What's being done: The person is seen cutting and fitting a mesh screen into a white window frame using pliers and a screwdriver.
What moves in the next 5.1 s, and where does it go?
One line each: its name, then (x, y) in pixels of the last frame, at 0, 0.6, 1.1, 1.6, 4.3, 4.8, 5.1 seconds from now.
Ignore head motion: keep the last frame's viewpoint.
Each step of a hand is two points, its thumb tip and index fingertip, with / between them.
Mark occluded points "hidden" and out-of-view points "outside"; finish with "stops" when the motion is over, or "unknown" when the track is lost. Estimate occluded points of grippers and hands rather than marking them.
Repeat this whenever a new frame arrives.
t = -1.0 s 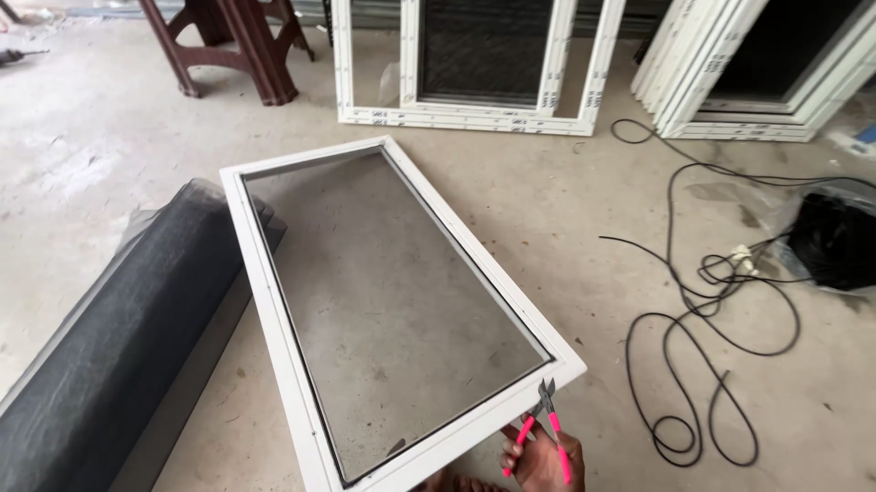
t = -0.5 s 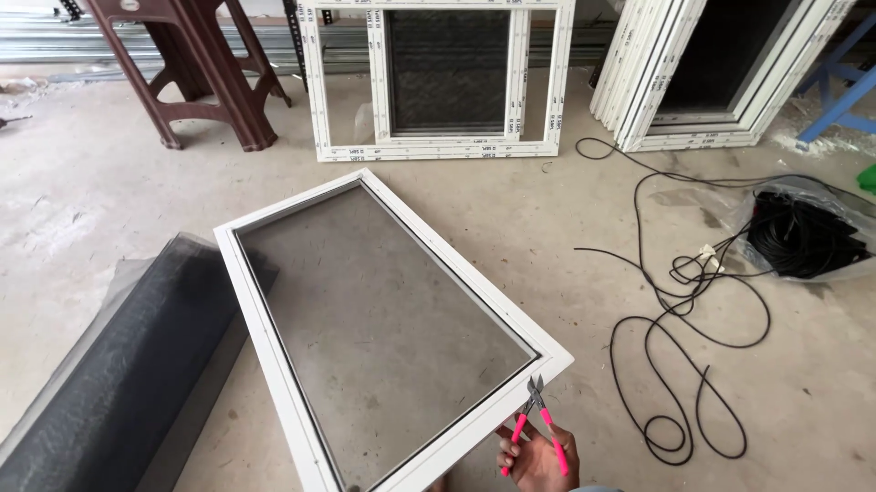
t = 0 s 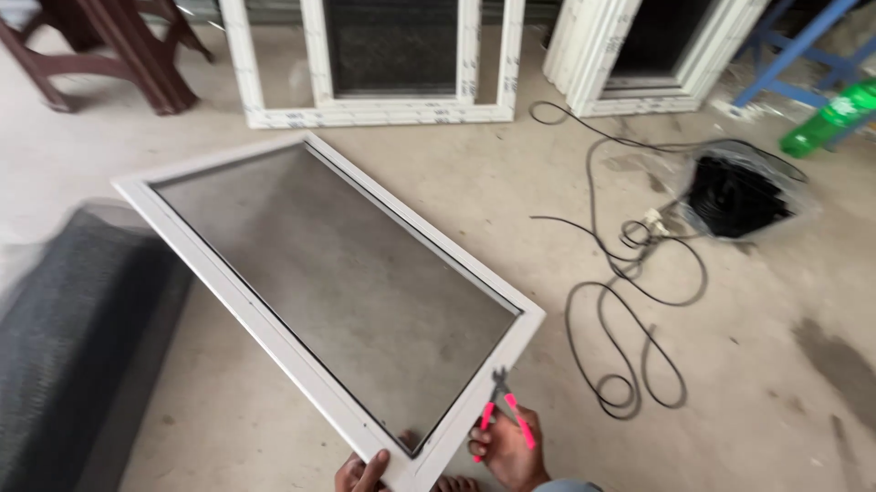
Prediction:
white window frame with mesh screen: (339, 280) (337, 272) (378, 313) (430, 337) hidden hidden hidden
pink-handled pliers: (504, 403) (527, 425) (603, 431) hidden (468, 286) (468, 294) (454, 291)
left hand: (387, 449)/(389, 434) (248, 316)/(279, 307) (347, 382)/(359, 381) (337, 387)/(345, 382) unknown
right hand: (523, 404)/(492, 410) (544, 423)/(504, 421) (527, 439)/(520, 434) (538, 437)/(533, 411) (478, 314)/(480, 275) (485, 318)/(478, 280) (471, 312)/(464, 281)

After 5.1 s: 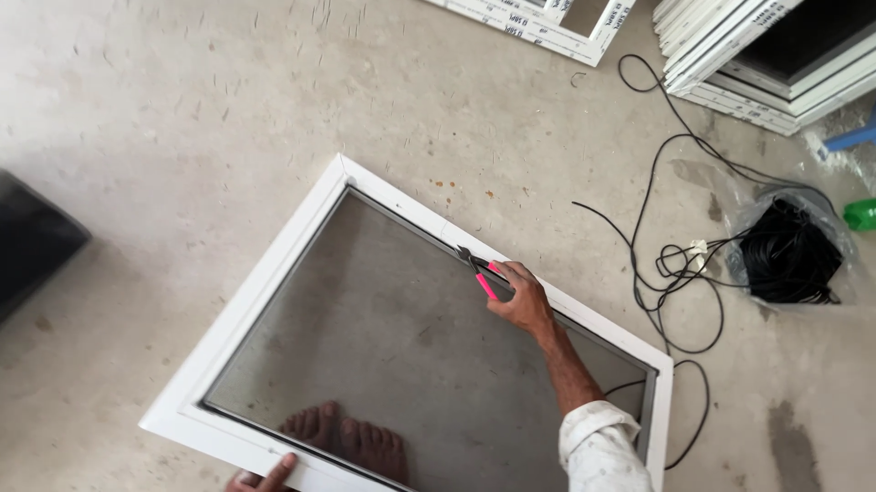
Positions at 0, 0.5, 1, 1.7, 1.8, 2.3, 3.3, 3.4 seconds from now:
pink-handled pliers: (480, 271) (477, 270) (467, 267) (455, 258) (453, 258) (457, 254) (441, 248) (439, 246)
right hand: (490, 303)/(496, 263) (490, 298)/(492, 262) (478, 296)/(481, 260) (466, 287)/(470, 251) (462, 286)/(469, 250) (459, 285)/(477, 247) (446, 278)/(463, 240) (445, 277)/(459, 239)

